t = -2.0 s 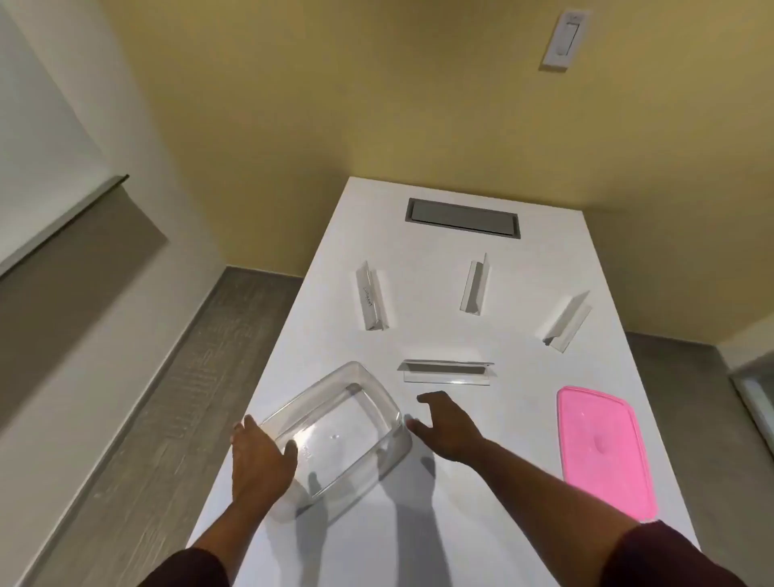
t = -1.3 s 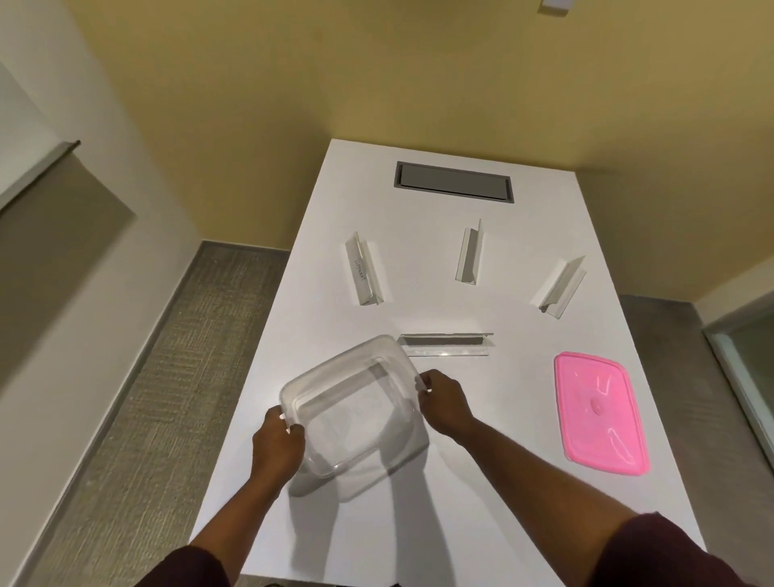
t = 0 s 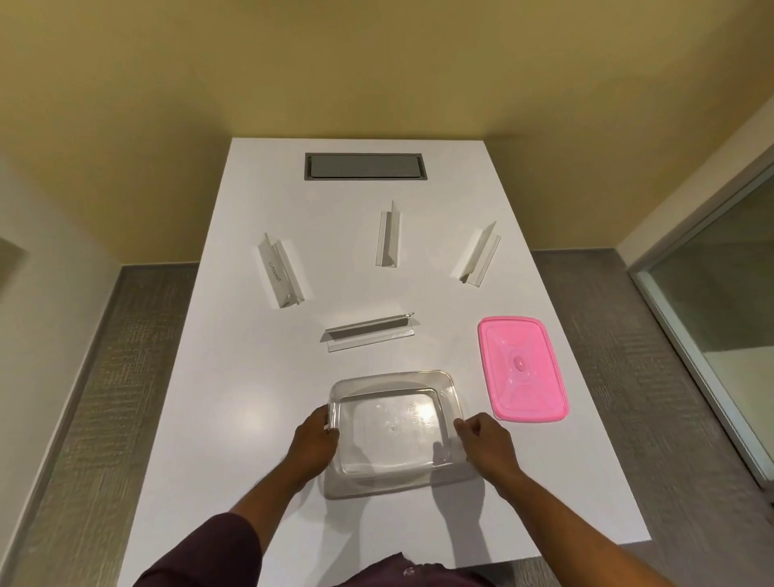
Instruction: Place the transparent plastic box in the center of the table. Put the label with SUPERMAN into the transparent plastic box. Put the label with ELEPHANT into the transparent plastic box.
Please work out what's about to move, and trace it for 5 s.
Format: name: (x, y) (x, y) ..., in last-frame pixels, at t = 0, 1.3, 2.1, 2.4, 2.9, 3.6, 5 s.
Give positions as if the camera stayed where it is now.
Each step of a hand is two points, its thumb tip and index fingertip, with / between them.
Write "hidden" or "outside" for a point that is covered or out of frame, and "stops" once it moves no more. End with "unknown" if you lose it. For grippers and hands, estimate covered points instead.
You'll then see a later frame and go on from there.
SUPERMAN label: (369, 330) (369, 324) (389, 398) (398, 435) (396, 451) stops
left hand: (332, 433)/(343, 412) (327, 335)/(326, 327) (341, 409)/(336, 384) (354, 444)/(348, 422) (350, 454)/(350, 442) (342, 449)/(350, 440) (254, 291)/(251, 288)
right hand: (459, 420)/(466, 439) (410, 317)/(413, 312) (441, 408)/(440, 378) (450, 439)/(442, 407) (460, 438)/(450, 435) (457, 440)/(446, 436) (304, 293)/(311, 302)

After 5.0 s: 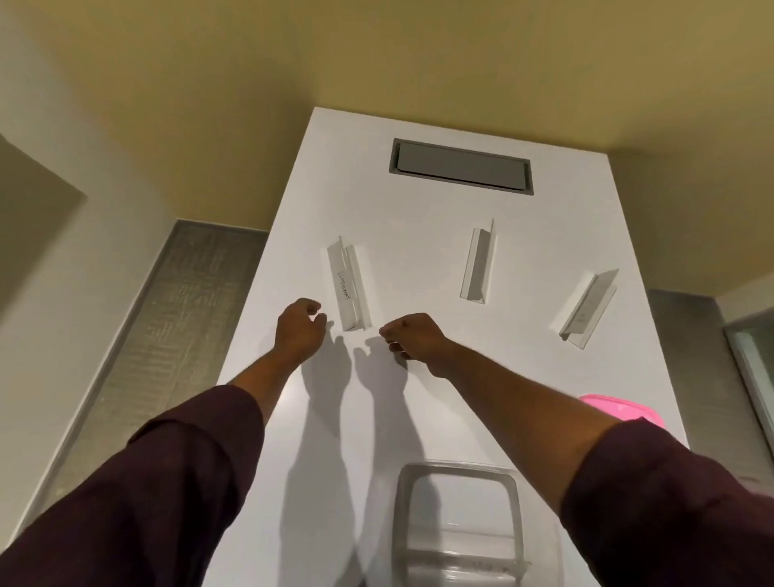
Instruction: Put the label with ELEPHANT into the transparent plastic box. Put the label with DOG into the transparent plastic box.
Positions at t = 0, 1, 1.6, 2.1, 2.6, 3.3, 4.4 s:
ELEPHANT label: (348, 284) (366, 297) (468, 447) (474, 524) (463, 515) (460, 509) hidden
left hand: (322, 315)/(318, 308) (331, 252)/(335, 233) (425, 457)/(417, 419) (423, 538)/(418, 504) (412, 515)/(414, 500) (401, 502)/(413, 489) (456, 315)/(460, 316)
right hand: (383, 335)/(388, 346) (396, 329)/(405, 332) (515, 474)/(520, 432) (535, 576)/(536, 531) (546, 555)/(539, 553) (552, 553)/(534, 548) (521, 267)/(517, 270)

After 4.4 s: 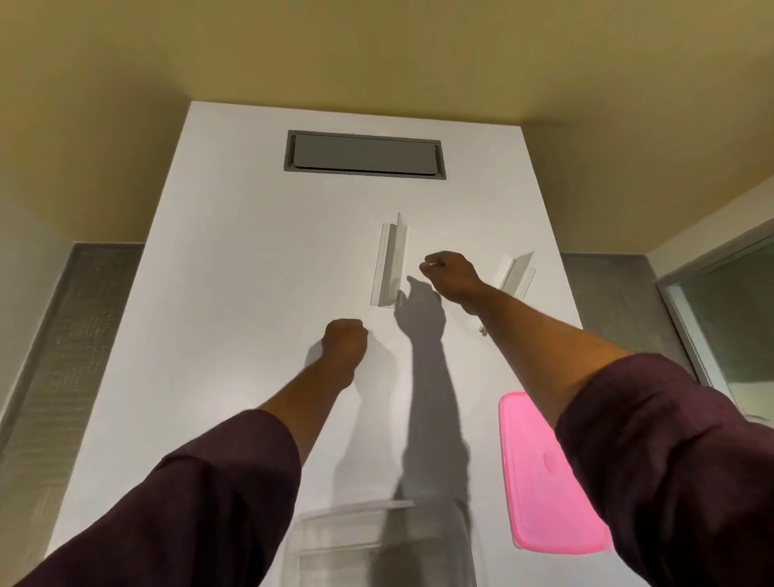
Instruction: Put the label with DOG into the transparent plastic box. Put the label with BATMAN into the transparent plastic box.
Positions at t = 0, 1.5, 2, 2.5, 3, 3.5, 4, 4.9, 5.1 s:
DOG label: (389, 261) (411, 338) (391, 453) (379, 563) (363, 548) (361, 542) (377, 547) stops
BATMAN label: (516, 278) (516, 278) (516, 278) (516, 278) (516, 278) (516, 278) (516, 278) (505, 295) (502, 299)
left hand: (358, 330)/(366, 329) (387, 422)/(392, 416) (336, 474)/(301, 417) outside/(351, 551) (305, 575)/(324, 559) (302, 559)/(324, 540) (342, 519)/(347, 517) (481, 321)/(482, 327) (488, 312)/(487, 324)
right hand: (422, 268)/(420, 270) (395, 350)/(429, 336) (400, 509)/(405, 450) outside/(398, 539) (412, 567)/(392, 539) (408, 553)/(391, 526) (425, 528)/(421, 509) (532, 259)/(545, 249) (514, 251)/(525, 244)

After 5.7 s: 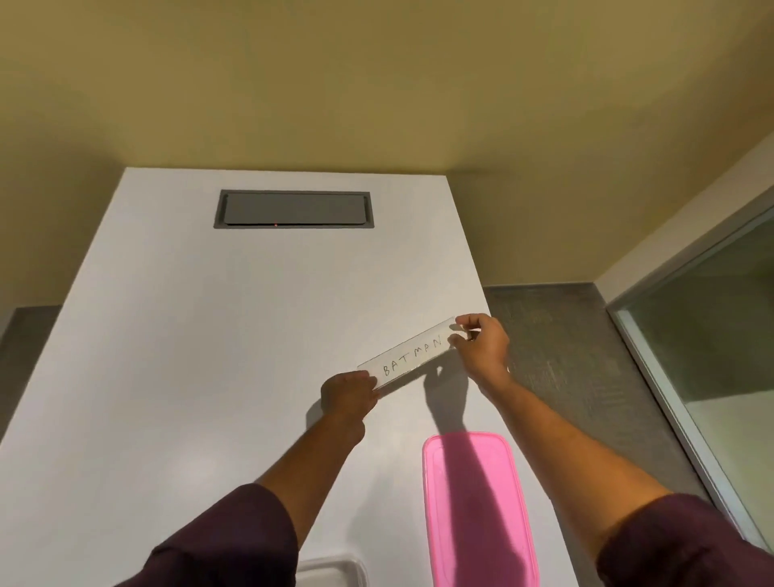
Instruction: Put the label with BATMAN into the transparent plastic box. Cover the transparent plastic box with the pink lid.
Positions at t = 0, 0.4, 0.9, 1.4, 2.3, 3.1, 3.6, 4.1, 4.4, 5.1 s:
BATMAN label: (412, 355) (365, 465) outside outside outside hidden hidden hidden hidden hidden
pink lid: (478, 514) (478, 514) (478, 514) (478, 514) (478, 514) (474, 514) (477, 508) (482, 499) (425, 500) outside
left hand: (374, 385)/(369, 376) (298, 497)/(303, 458) outside outside outside (454, 584)/(443, 586) (466, 553)/(453, 547) (455, 535)/(441, 535) (325, 509)/(348, 520) outside
right hand: (453, 339)/(457, 323) (420, 466)/(423, 410) outside outside outside (485, 553)/(508, 522) (512, 539)/(527, 531) (545, 531)/(543, 512) outside/(478, 574) outside

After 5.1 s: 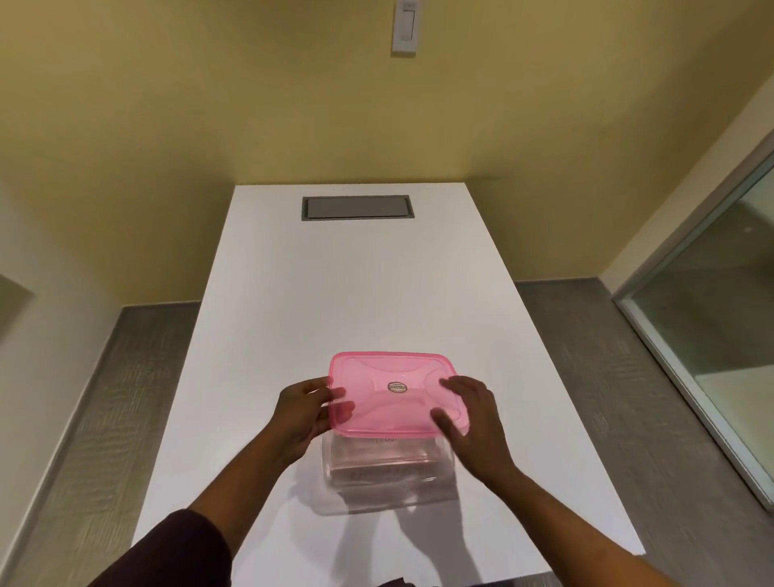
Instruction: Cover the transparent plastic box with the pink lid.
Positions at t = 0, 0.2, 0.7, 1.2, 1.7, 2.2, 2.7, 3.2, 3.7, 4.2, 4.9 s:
pink lid: (397, 392) (394, 406) (382, 437) (385, 443) (385, 436) stops
left hand: (333, 395)/(337, 386) (327, 413)/(332, 395) (319, 447)/(316, 425) (321, 455)/(325, 431) (327, 447)/(323, 433) (328, 447)/(325, 448) (323, 404)/(323, 420) (325, 401)/(321, 414) (326, 394)/(324, 415) (323, 400)/(325, 422) (323, 426)/(327, 449)
right hand: (433, 409)/(441, 384) (454, 401)/(453, 398) (442, 431)/(437, 433) (446, 438)/(445, 442) (441, 430)/(445, 425) (441, 429)/(452, 444) (440, 403)/(446, 417) (433, 391)/(441, 403) (429, 375)/(445, 404) (443, 386)/(443, 411) (447, 421)/(454, 437)

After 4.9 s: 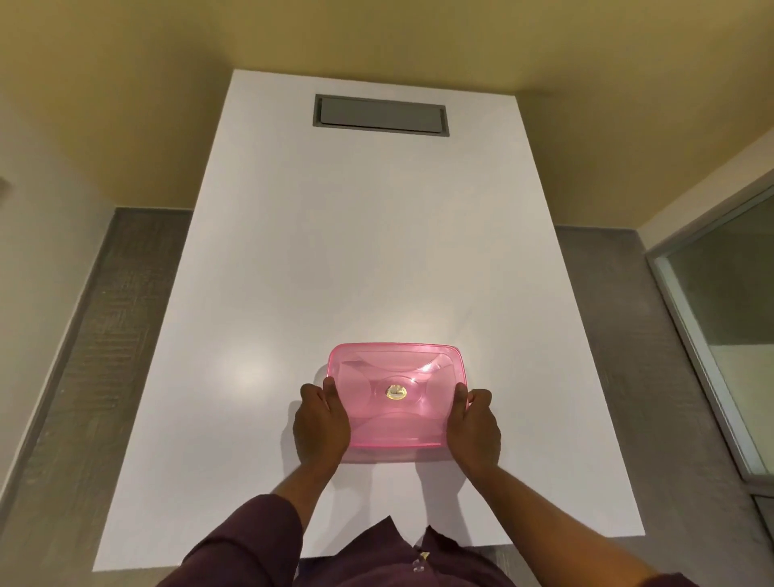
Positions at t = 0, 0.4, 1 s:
transparent plastic box: (397, 405) (400, 392) (391, 357)
pink lid: (397, 393) (400, 382) (391, 347)
left hand: (324, 380)/(326, 403) (328, 366)/(333, 362) (321, 327)/(325, 331)
right hand: (463, 388)/(467, 404) (465, 381)/(465, 386) (451, 344)/(455, 349)

